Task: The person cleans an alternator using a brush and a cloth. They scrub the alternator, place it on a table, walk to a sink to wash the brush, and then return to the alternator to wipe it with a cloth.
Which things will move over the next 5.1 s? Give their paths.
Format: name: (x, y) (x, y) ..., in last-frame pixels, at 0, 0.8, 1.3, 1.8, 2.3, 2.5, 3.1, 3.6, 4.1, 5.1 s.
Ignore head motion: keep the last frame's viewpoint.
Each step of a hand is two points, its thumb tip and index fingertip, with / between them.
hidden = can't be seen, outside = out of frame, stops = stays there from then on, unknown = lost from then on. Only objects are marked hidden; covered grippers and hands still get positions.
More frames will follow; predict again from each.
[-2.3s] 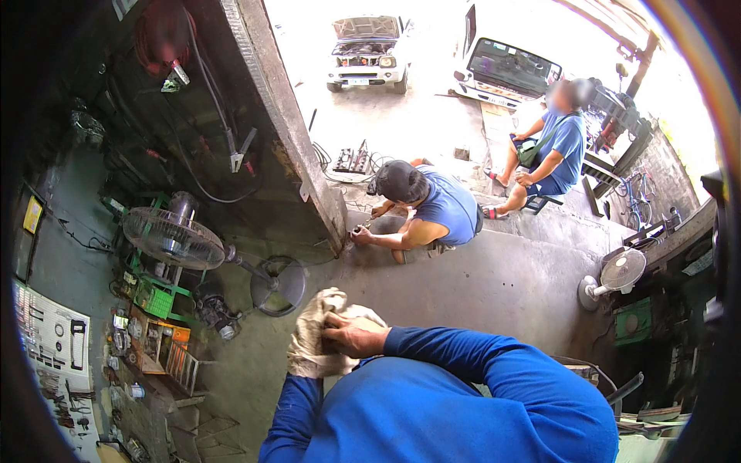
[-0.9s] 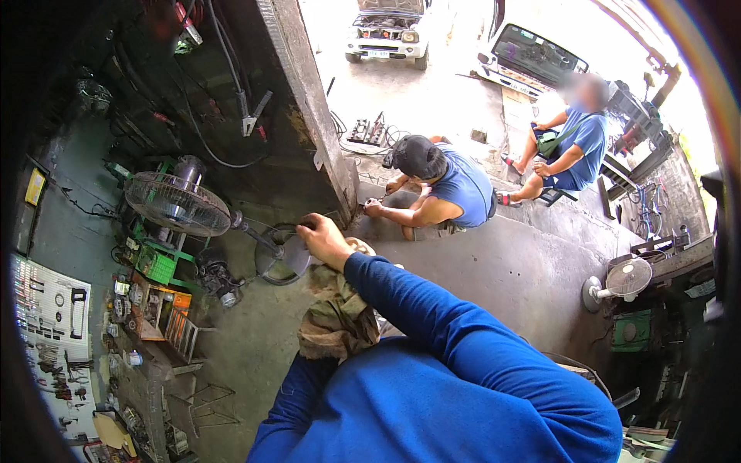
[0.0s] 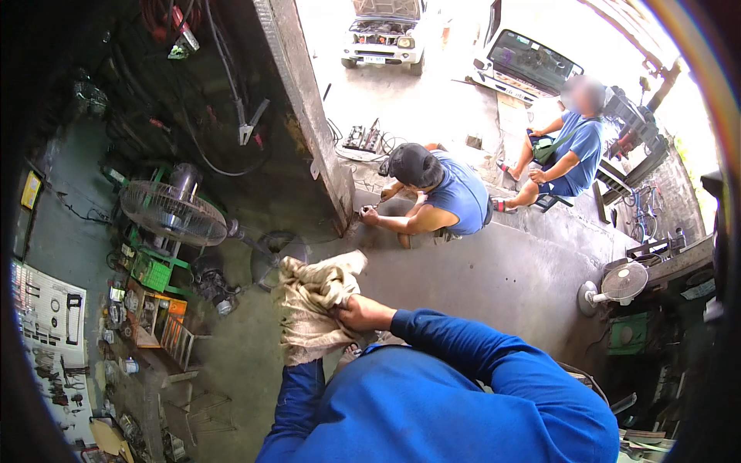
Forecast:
stained beige cloth: (315, 306) (332, 317) (321, 315) (331, 316) (323, 319) (322, 319) (330, 319) (319, 320) (317, 326) (330, 317)
left hand: (304, 283)/(320, 271) (323, 291)/(340, 293) (306, 287)/(330, 286) (312, 290)/(340, 287) (336, 303)/(344, 293) (351, 315)/(338, 290) (356, 296)/(356, 295) (330, 297)/(336, 296) (322, 298)/(335, 296) (300, 303)/(326, 301)
right hand: (334, 313)/(338, 311) (341, 318)/(349, 318) (355, 285)/(364, 275) (334, 322)/(344, 322) (356, 294)/(361, 296) (354, 309)/(367, 309) (354, 313)/(355, 303) (354, 312)/(358, 296) (337, 328)/(349, 328) (335, 344)/(341, 336)

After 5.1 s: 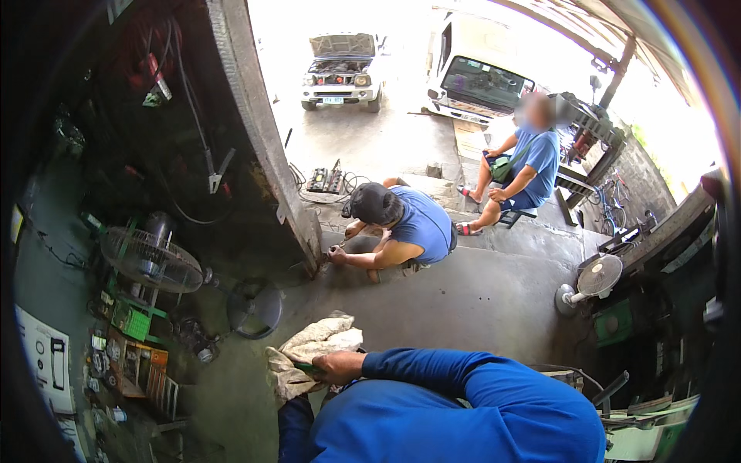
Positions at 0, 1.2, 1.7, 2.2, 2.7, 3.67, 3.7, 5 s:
stained beige cloth: (308, 352) (270, 376) (283, 372) (292, 362) (303, 359) (291, 371) (291, 372) (293, 357)
green-handled paintbrush: (303, 367) (284, 344) (292, 360) (305, 350) (326, 362) (302, 369) (302, 370) (307, 340)
left hand: (278, 340)/(302, 337) (255, 340)/(270, 342) (264, 341)/(280, 343) (273, 333)/(296, 331) (322, 343)/(320, 336) (265, 345)/(284, 341) (266, 346)/(287, 341) (281, 321)/(300, 318)
right hand: (316, 378)/(321, 370) (311, 359)/(310, 364) (312, 379)/(324, 376) (318, 368)/(328, 365) (322, 323)/(317, 331) (313, 381)/(332, 381) (315, 383)/(334, 382) (319, 356)/(338, 370)

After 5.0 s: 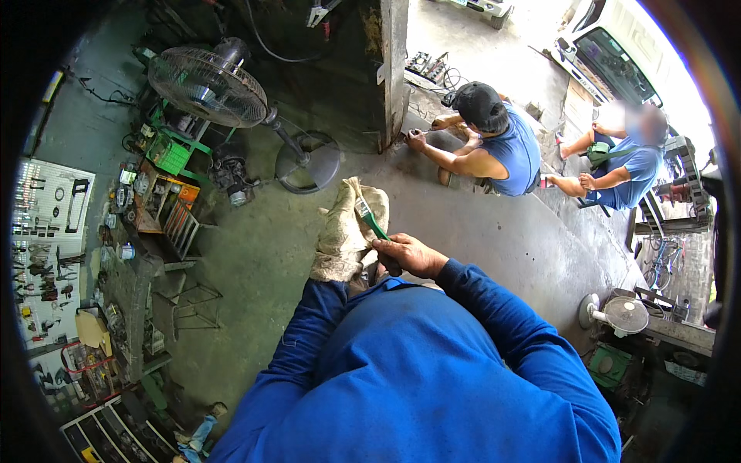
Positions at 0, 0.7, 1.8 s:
stained beige cloth: (345, 231) (328, 244) (329, 243)
green-handled paintbrush: (369, 218) (365, 240) (360, 228)
left hand: (348, 185)/(371, 189) (318, 203)/(343, 207) (349, 216)/(341, 209)
right hand: (375, 241)/(388, 265) (376, 261)/(389, 263) (369, 251)/(383, 271)

